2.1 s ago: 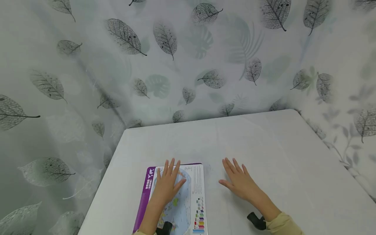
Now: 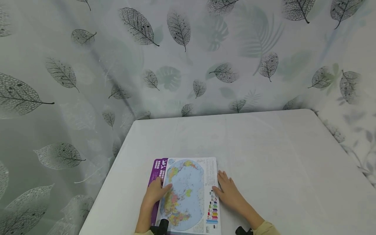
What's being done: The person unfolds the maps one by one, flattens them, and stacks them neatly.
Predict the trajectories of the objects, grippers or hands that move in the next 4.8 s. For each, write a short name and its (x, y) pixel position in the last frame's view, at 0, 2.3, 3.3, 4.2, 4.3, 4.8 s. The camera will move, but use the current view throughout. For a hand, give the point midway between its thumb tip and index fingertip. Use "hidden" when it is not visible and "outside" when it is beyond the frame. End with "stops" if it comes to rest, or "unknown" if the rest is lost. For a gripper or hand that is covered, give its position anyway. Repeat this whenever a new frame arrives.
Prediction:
purple-edged folding world map: (188, 194) (243, 155) (252, 146) (244, 142) (240, 141) (232, 144)
left hand: (169, 184) (223, 157) (251, 202) (222, 176) (216, 171) (206, 165)
right hand: (217, 180) (226, 194) (252, 177) (272, 147) (275, 147) (270, 153)

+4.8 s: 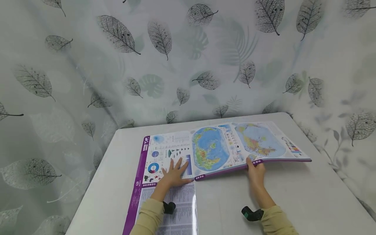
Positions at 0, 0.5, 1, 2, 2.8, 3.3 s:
purple-edged folding world map: (166, 206) (166, 206) (166, 206) (158, 204) (157, 209) (158, 211)
right hand: (252, 156) (239, 175) (238, 169) (199, 195) (190, 215) (193, 219)

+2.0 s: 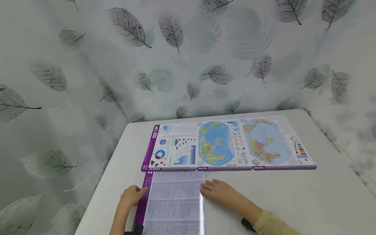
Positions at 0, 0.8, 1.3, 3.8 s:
purple-edged folding world map: (172, 203) (171, 207) (172, 209) (204, 205)
right hand: (209, 192) (199, 211) (202, 215) (229, 180)

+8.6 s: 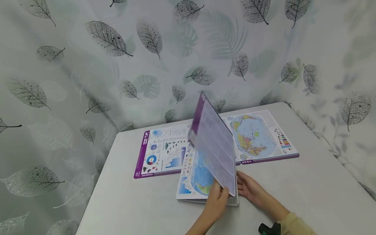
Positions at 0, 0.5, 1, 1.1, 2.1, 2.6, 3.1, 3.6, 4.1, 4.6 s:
purple-edged folding world map: (210, 160) (195, 153) (180, 152) (178, 150) (202, 144) (210, 146) stops
left hand: (227, 178) (193, 167) (151, 164) (143, 165) (165, 166) (175, 167) (184, 176) (189, 168) (190, 166) (192, 169)
right hand: (237, 172) (235, 182) (245, 176) (251, 172) (289, 140) (294, 139) unknown

